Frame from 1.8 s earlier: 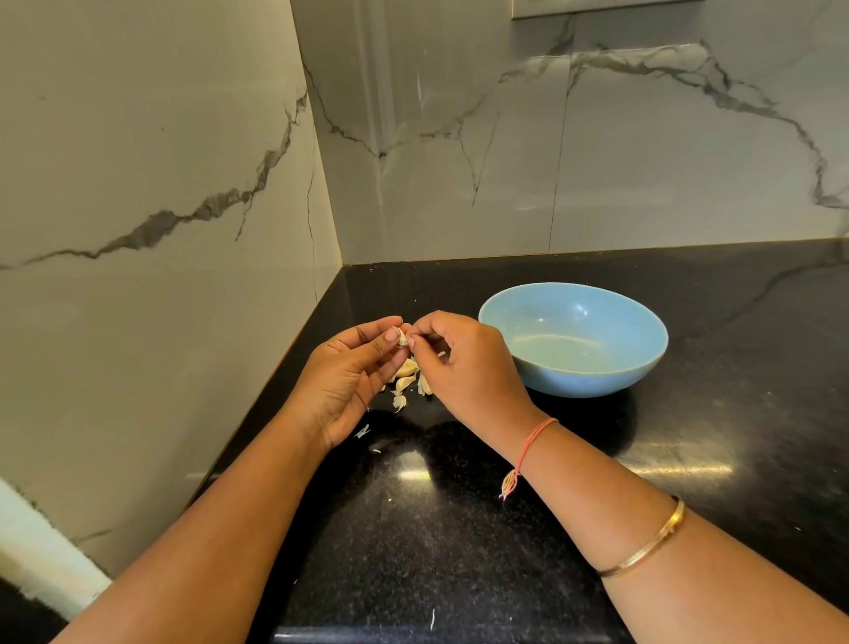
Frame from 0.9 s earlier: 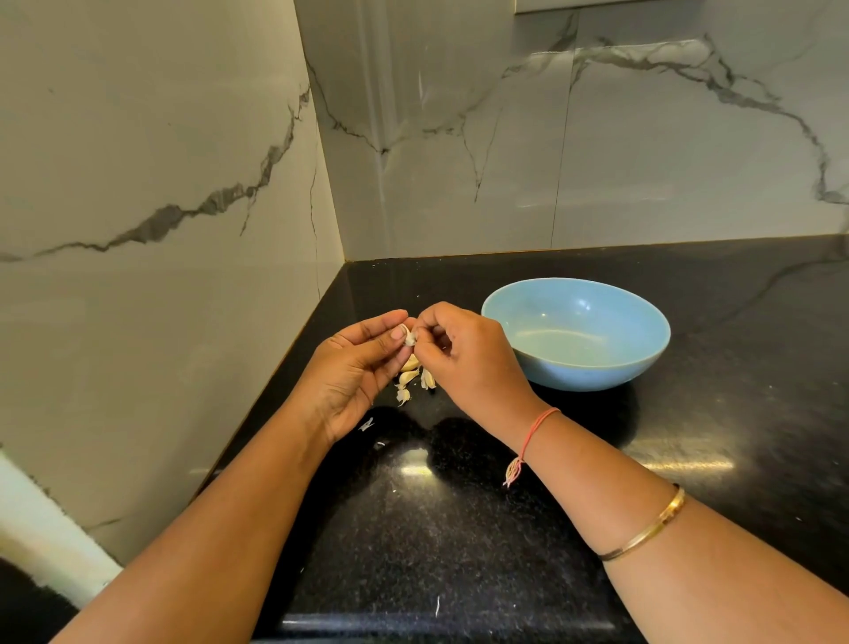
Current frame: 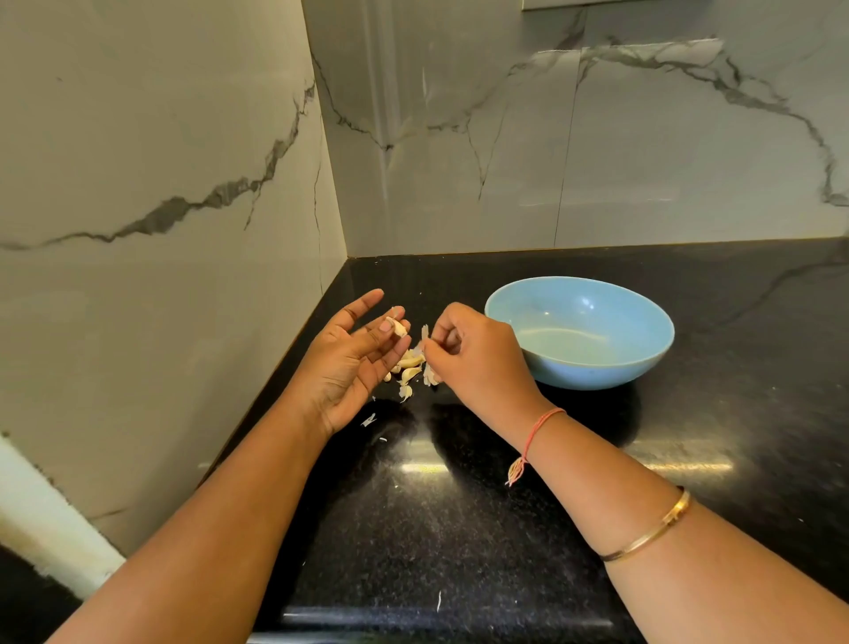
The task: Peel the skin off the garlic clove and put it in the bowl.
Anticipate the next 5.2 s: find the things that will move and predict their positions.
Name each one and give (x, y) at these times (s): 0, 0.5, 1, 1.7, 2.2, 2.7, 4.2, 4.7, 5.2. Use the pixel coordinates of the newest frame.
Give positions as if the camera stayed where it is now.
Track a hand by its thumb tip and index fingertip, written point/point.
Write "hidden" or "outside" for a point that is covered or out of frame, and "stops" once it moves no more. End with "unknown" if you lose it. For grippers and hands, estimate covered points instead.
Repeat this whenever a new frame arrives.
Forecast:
garlic clove: (398, 328) (403, 328) (404, 326) (410, 331) (404, 331) (406, 329) (418, 341) (404, 323) (416, 325)
left hand: (393, 321)/(387, 289) (399, 323)/(392, 290) (399, 322)/(394, 296) (405, 325)/(405, 302) (398, 325)/(397, 304) (397, 321)/(403, 310) (413, 340)/(421, 312) (397, 325)/(398, 298) (409, 327)/(412, 312)
right hand: (427, 333)/(436, 343) (415, 330)/(410, 331) (415, 330)/(418, 336) (427, 319)/(429, 328) (425, 322)/(433, 344) (417, 323)/(407, 323) (448, 301)/(444, 309) (416, 327)/(422, 346) (420, 321)/(420, 329)

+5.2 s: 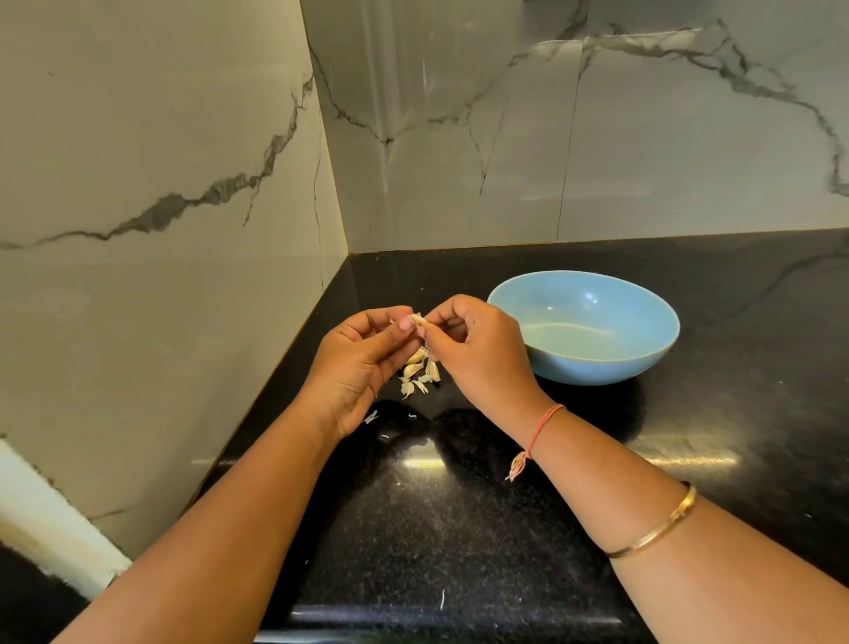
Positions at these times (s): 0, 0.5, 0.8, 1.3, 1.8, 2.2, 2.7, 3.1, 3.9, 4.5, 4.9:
garlic clove: (418, 321) (414, 321) (414, 323) (419, 325) (414, 320) (396, 306) (404, 314) (412, 318) (400, 311) (402, 312) (409, 320)
left hand: (410, 324)/(413, 308) (404, 321)/(410, 311) (403, 321)/(407, 311) (409, 325)/(415, 317) (406, 315)/(423, 318) (387, 303)/(397, 305) (395, 315)/(399, 307) (403, 322)/(405, 310) (394, 309)/(402, 309) (394, 306)/(400, 311) (406, 317)/(410, 313)
right hand: (422, 317)/(422, 325) (427, 319)/(418, 322) (425, 321)/(415, 322) (430, 318)/(420, 327) (433, 319)/(421, 325) (426, 329)/(429, 349) (419, 313)/(412, 325) (422, 320)/(411, 324) (419, 337)/(417, 349) (428, 319)/(420, 333) (417, 312)/(411, 316)

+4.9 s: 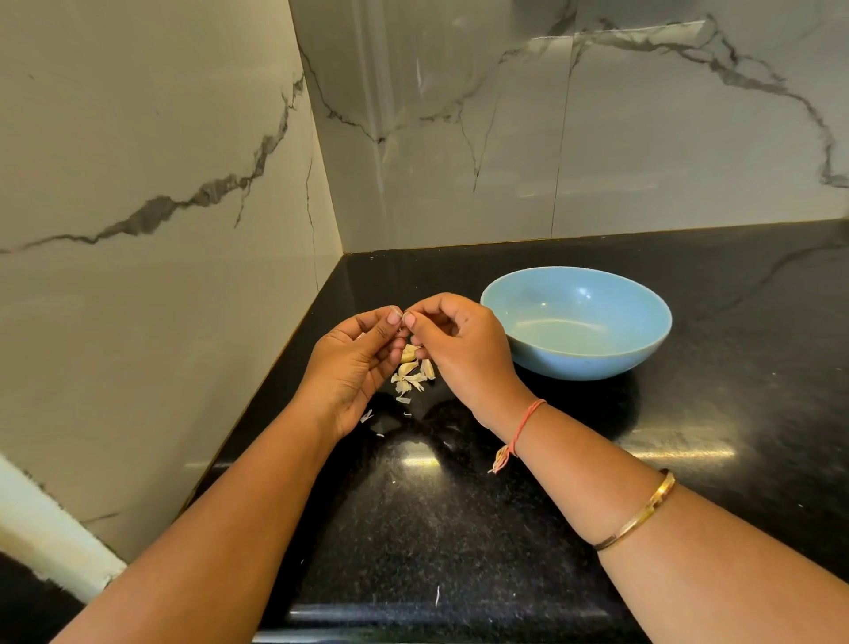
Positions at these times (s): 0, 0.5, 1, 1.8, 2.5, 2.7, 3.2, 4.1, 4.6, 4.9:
left hand: (399, 315)/(403, 311) (400, 317)/(410, 320) (382, 300)/(393, 319) (399, 323)/(411, 310) (405, 319)/(410, 316) (396, 314)/(403, 312) (401, 316)/(408, 315) (395, 317)/(407, 306) (402, 320)/(407, 314) (385, 304)/(394, 316)
right hand: (410, 310)/(404, 315) (417, 309)/(406, 306) (408, 311)/(397, 309) (424, 307)/(411, 307) (415, 311)/(411, 301) (419, 310)/(409, 294) (407, 320)/(402, 296) (414, 315)/(412, 302) (406, 322)/(401, 308) (414, 320)/(411, 289)

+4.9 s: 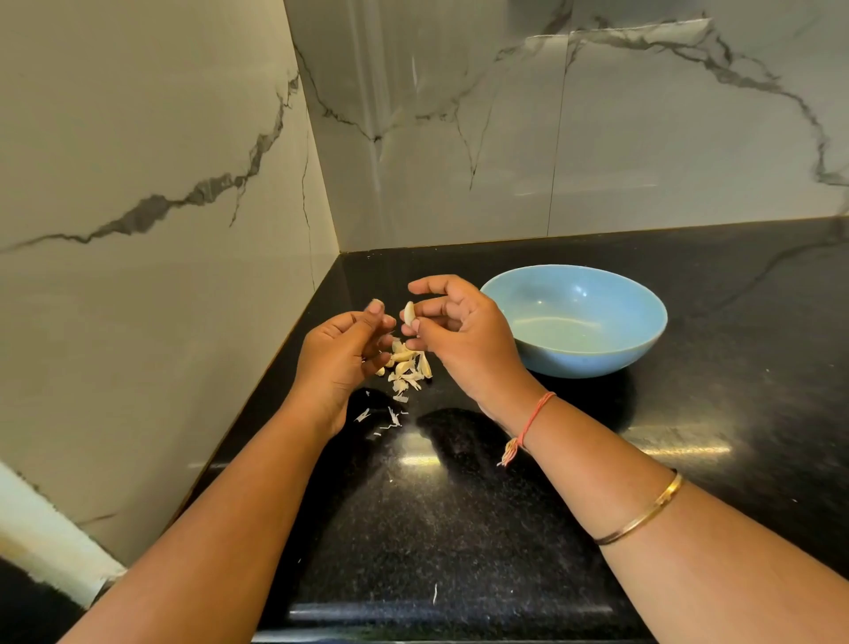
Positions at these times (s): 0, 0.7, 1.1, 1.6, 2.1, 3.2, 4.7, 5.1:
left hand: (382, 303)/(391, 315) (392, 306)/(407, 306) (386, 308)/(399, 304) (390, 308)/(407, 313) (399, 318)/(419, 310) (384, 307)/(402, 305) (399, 332)/(401, 302) (399, 322)/(407, 304)
right hand: (411, 319)/(407, 288) (411, 315)/(405, 303) (409, 312)/(405, 314) (412, 316)/(409, 318) (417, 306)/(403, 297) (403, 332)/(402, 336) (419, 316)/(405, 315) (425, 303)/(413, 313)

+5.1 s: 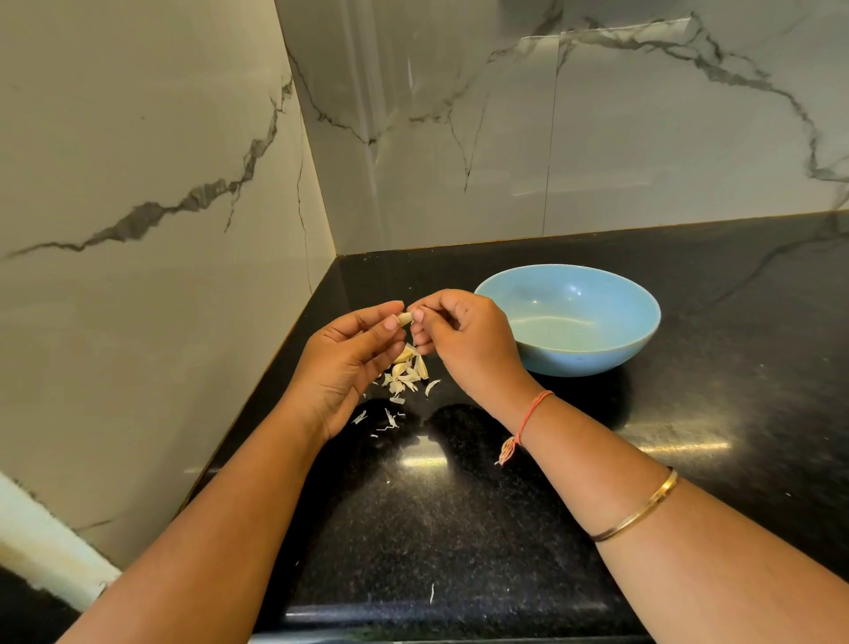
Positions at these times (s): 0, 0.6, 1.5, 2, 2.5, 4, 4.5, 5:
left hand: (394, 324)/(402, 306) (396, 331)/(403, 323) (396, 322)/(401, 326) (393, 318)/(406, 331) (399, 318)/(406, 319) (400, 323)/(397, 321) (388, 315)/(396, 309) (398, 318)/(401, 315)
right hand: (420, 304)/(408, 315) (408, 319)/(406, 324) (411, 314)/(405, 315) (404, 322)/(398, 301) (411, 319)/(404, 297) (403, 333)/(393, 313) (409, 324)/(400, 302) (397, 327)/(392, 314)

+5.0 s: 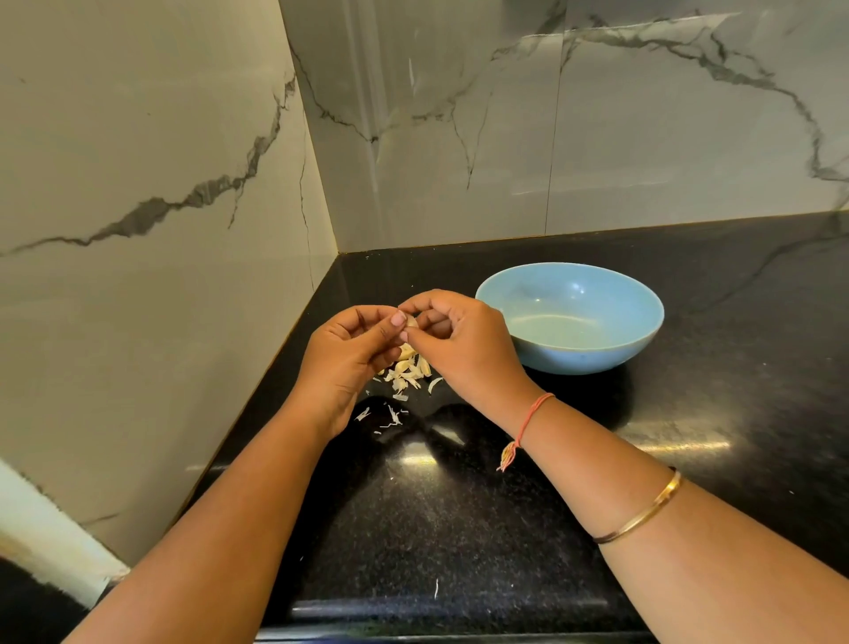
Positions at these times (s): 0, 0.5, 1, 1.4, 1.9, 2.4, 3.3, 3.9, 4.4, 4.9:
garlic clove: (410, 321) (392, 321) (406, 327) (394, 325) (407, 323) (402, 317) (396, 302) (401, 315) (404, 317) hidden
left hand: (401, 315)/(404, 313) (382, 311)/(391, 299) (399, 317)/(404, 310) (378, 302)/(389, 308) (394, 313)/(407, 315) (389, 313)/(399, 300) (383, 313)/(394, 302) (394, 315)/(402, 317) (392, 314)/(402, 316) (374, 297)/(379, 321)
right hand: (400, 324)/(395, 311) (419, 326)/(409, 320) (404, 330)/(402, 324) (397, 327)/(401, 330) (425, 299)/(417, 308) (421, 312)/(407, 312) (408, 312)/(422, 348) (402, 310)/(398, 301) (408, 315)/(407, 310) (519, 297)/(519, 278)

